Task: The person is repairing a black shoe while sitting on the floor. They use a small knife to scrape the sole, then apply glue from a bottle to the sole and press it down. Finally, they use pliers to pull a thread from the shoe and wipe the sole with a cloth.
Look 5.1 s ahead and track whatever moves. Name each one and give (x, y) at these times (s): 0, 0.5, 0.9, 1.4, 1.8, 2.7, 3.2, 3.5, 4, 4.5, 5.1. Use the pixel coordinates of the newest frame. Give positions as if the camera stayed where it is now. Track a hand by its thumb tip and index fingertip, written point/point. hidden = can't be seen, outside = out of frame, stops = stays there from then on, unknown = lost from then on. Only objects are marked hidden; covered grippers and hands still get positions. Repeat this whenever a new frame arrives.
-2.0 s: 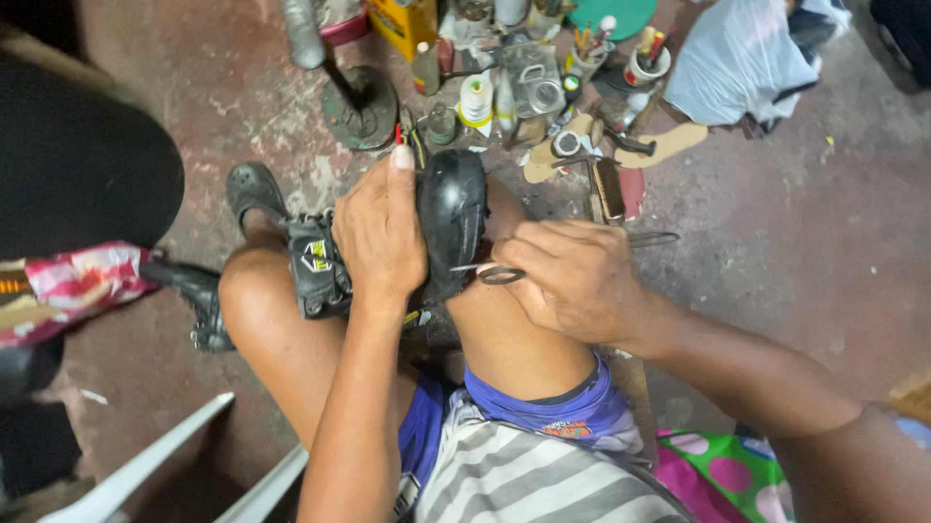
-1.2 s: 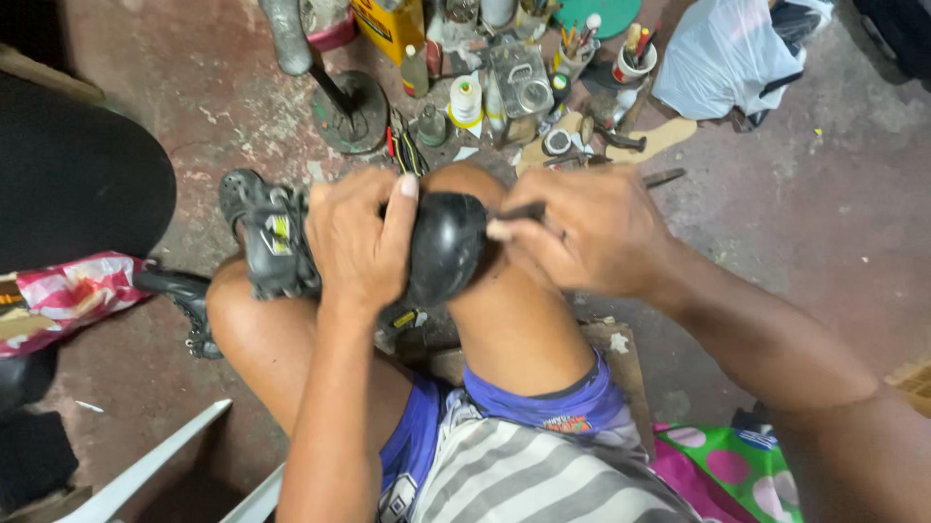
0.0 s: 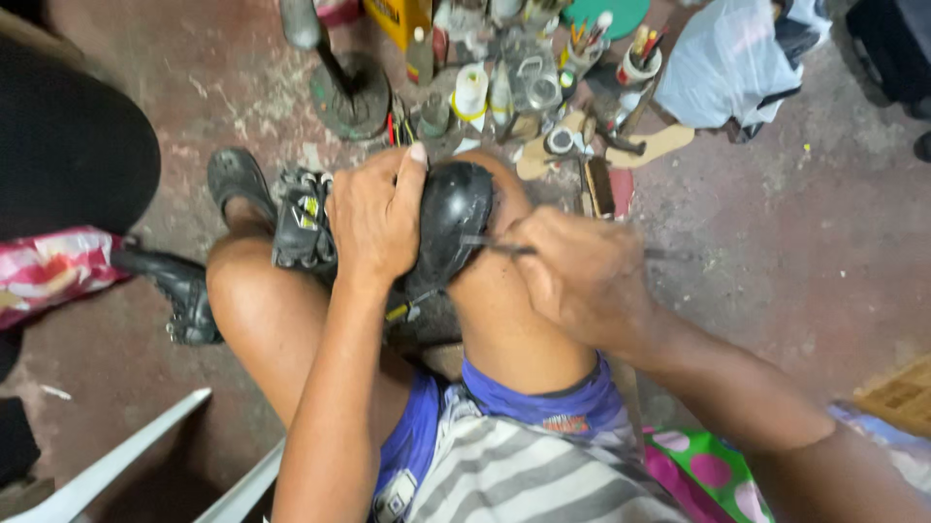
dark metal scissors: (524, 250) (534, 226) (545, 223) (535, 223) (536, 223) (536, 238) (540, 225) (540, 234) (541, 243) (523, 248) (517, 262)
left hand: (418, 140)/(419, 160) (415, 144)/(415, 171) (413, 144)/(411, 179) (410, 141)/(411, 166) (408, 147)/(409, 160) (403, 149)/(408, 160) (403, 155)/(404, 172) (403, 152)/(407, 170) (400, 148)/(403, 168) (400, 150)/(403, 158) (411, 176)/(411, 190)
right hand: (526, 242)/(521, 235) (529, 226)/(531, 220) (537, 227)/(526, 215) (535, 237)/(528, 225) (535, 223)/(539, 219) (541, 245)/(538, 232) (535, 230)/(538, 220) (539, 235)/(535, 221) (529, 239)/(525, 233) (527, 255)/(513, 238) (503, 276)/(506, 264)

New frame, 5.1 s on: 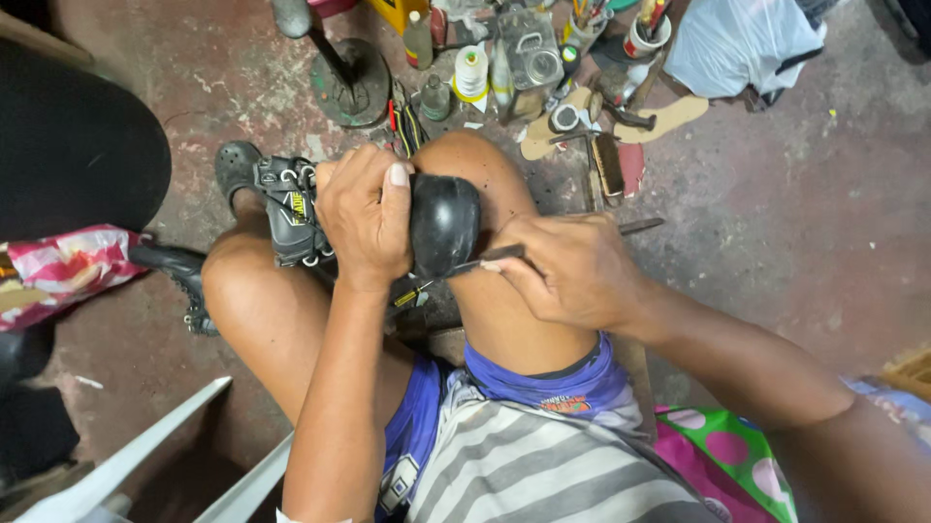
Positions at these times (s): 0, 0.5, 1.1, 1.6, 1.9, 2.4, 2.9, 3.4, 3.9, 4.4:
dark metal scissors: (514, 251) (506, 214) (525, 216) (512, 270) (531, 235) (532, 228) (529, 227) (520, 249) (510, 269) (516, 196)
left hand: (403, 166)/(406, 180) (406, 178)/(409, 190) (399, 174)/(405, 186) (395, 163)/(398, 177) (401, 167)/(401, 180) (398, 171)/(399, 186) (395, 171)/(399, 184) (390, 165)/(393, 182) (391, 158)/(395, 170) (394, 184)/(400, 186)
right hand: (500, 265)/(503, 253) (470, 271)/(495, 213) (499, 232)/(507, 218) (502, 276)/(502, 260) (511, 236)/(521, 228) (514, 238)/(520, 224) (512, 235)/(520, 224) (514, 257)/(516, 240) (506, 269)/(498, 246) (470, 260)/(498, 205)

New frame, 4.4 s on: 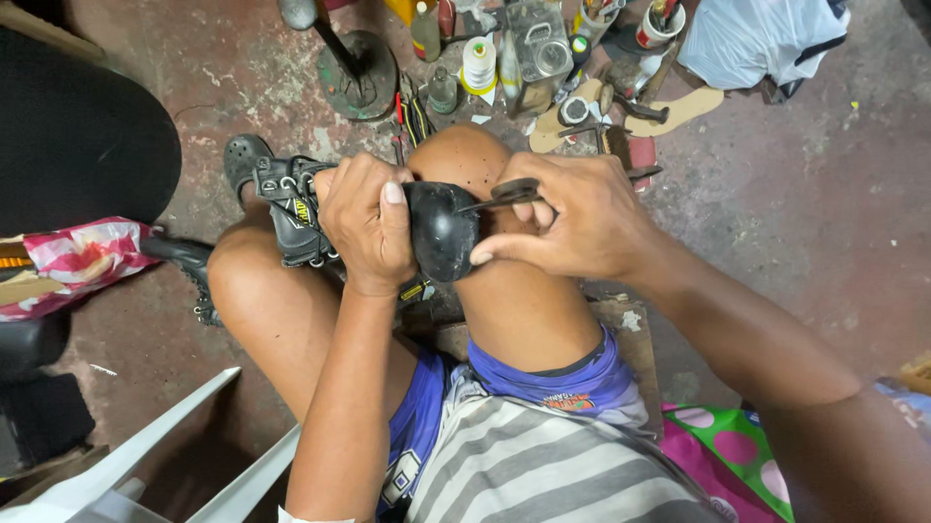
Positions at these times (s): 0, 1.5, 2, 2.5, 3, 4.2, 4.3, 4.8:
dark metal scissors: (524, 190) (533, 228) (536, 226) (533, 229) (532, 237) (533, 192) (524, 194) (536, 204)
right hand: (478, 256)/(506, 200) (510, 237)/(527, 225) (509, 233)/(534, 224) (511, 242)/(533, 225) (517, 249)/(529, 225) (497, 226)/(520, 199) (487, 256)/(515, 210) (492, 233)/(519, 216)

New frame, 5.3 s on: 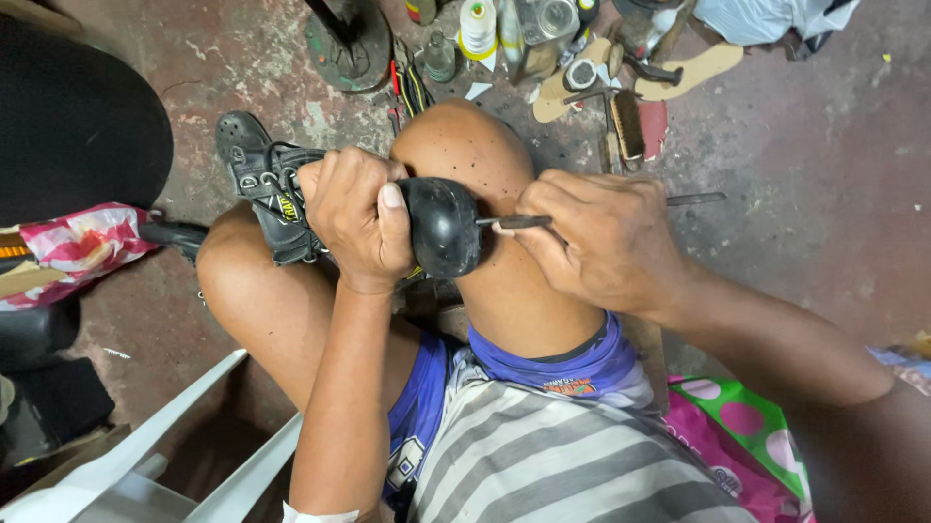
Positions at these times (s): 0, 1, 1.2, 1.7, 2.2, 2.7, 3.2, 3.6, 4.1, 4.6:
dark metal scissors: (537, 221) (535, 236) (544, 216) (541, 250) (523, 193) (529, 206) (542, 224) (520, 251) (534, 212) (522, 252)
left hand: (399, 183)/(399, 179) (392, 169)/(397, 172) (397, 172)/(399, 171) (396, 176)/(398, 172) (403, 193)/(405, 190) (409, 201)/(409, 197) (413, 209)/(409, 204) (410, 204)/(405, 200) (411, 203)/(407, 201) (410, 195)/(404, 196)
right hand: (517, 231)/(535, 219) (516, 245)/(531, 230) (522, 226)/(537, 213) (521, 259)/(533, 244) (491, 222)/(501, 198) (495, 231)/(510, 215) (510, 242)/(532, 234) (496, 281)/(507, 257) (499, 240)/(525, 223) (496, 279)/(513, 260)

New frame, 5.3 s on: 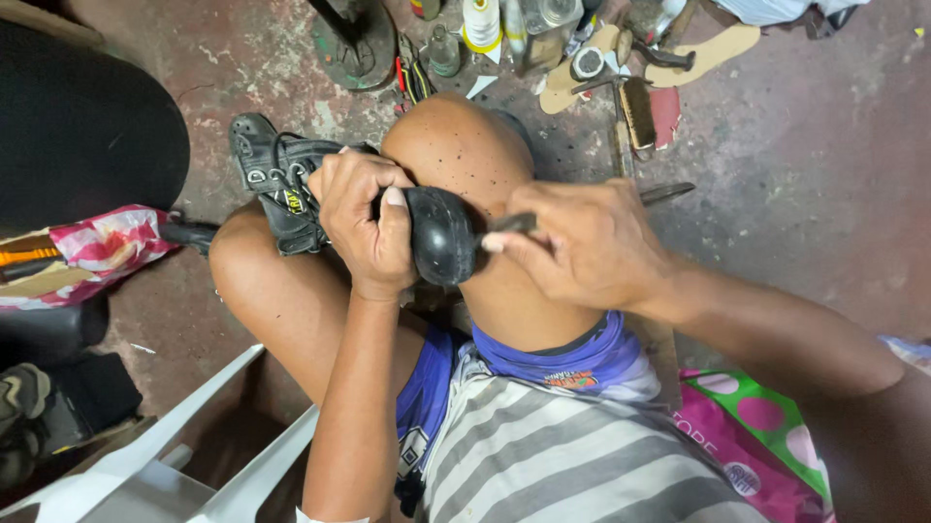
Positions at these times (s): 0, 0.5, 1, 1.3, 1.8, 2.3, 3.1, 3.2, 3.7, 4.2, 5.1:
black lace-up leather boot: (420, 225) (421, 229) (426, 229) (424, 231) (431, 235) (351, 186) (352, 167) (351, 166) (343, 163) (350, 166) (356, 160)
dark metal scissors: (524, 222) (523, 228) (529, 230) (531, 232) (535, 221) (539, 189) (507, 230) (509, 246) (521, 262) (545, 207) (532, 235)
left hand: (403, 189)/(401, 190) (407, 191)/(404, 191) (410, 194)/(408, 191) (410, 194)/(410, 194) (417, 202)/(414, 202) (414, 221)/(420, 215) (418, 224)/(420, 227) (418, 222)/(418, 226) (381, 238)/(399, 222) (395, 236)/(404, 209) (420, 224)/(422, 196)
right hand: (496, 244)/(521, 227) (500, 248)/(514, 230) (504, 245)/(524, 227) (501, 251)/(514, 227) (501, 244)/(510, 217) (507, 215)/(527, 198) (486, 252)/(501, 228) (490, 270)/(501, 247) (498, 289)/(511, 267) (514, 234)/(537, 218) (504, 268)/(528, 247)

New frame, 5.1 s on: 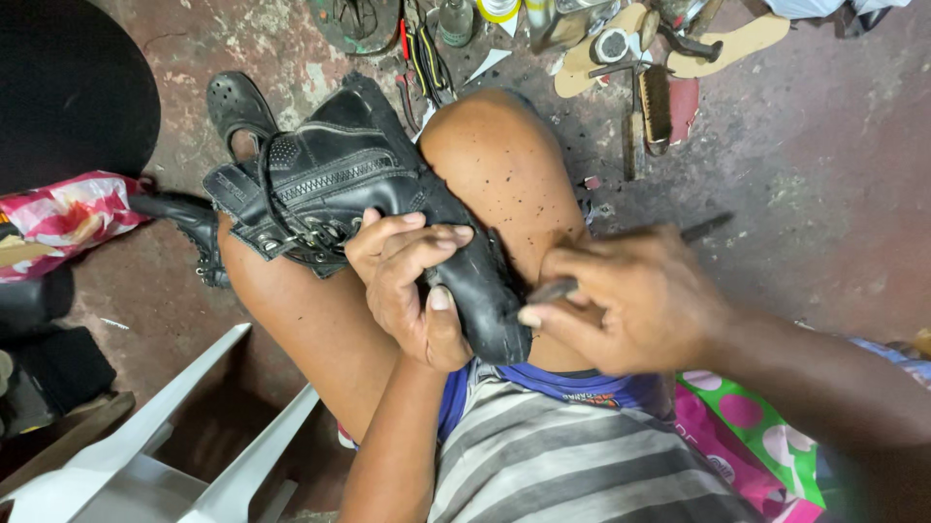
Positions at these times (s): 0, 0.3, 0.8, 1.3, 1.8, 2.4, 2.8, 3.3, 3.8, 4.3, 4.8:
black lace-up leather boot: (375, 205) (378, 199) (379, 201) (381, 200) (380, 197) (379, 195) (377, 199) (374, 198) (378, 196) (365, 215) (350, 242)
dark metal scissors: (561, 288) (560, 271) (562, 281) (562, 286) (563, 281) (563, 278) (566, 251) (544, 243) (566, 293) (600, 275) (603, 253)
left hand: (447, 283)/(446, 243) (442, 286)/(437, 254) (444, 279)/(443, 248) (447, 278)/(443, 244) (442, 275)/(436, 239) (443, 267)/(439, 235) (437, 277)/(434, 245) (437, 274)/(435, 237) (435, 263)/(436, 229) (429, 269)/(451, 225) (416, 227)/(440, 209)
right hand: (531, 322)/(556, 298) (531, 299)/(556, 283) (533, 302)/(564, 280) (540, 305)/(564, 280) (539, 306)/(555, 276) (550, 298)/(575, 270) (537, 273)/(566, 253) (519, 270)/(548, 246) (541, 312)/(566, 289) (551, 295)/(576, 279) (549, 272)/(570, 252)

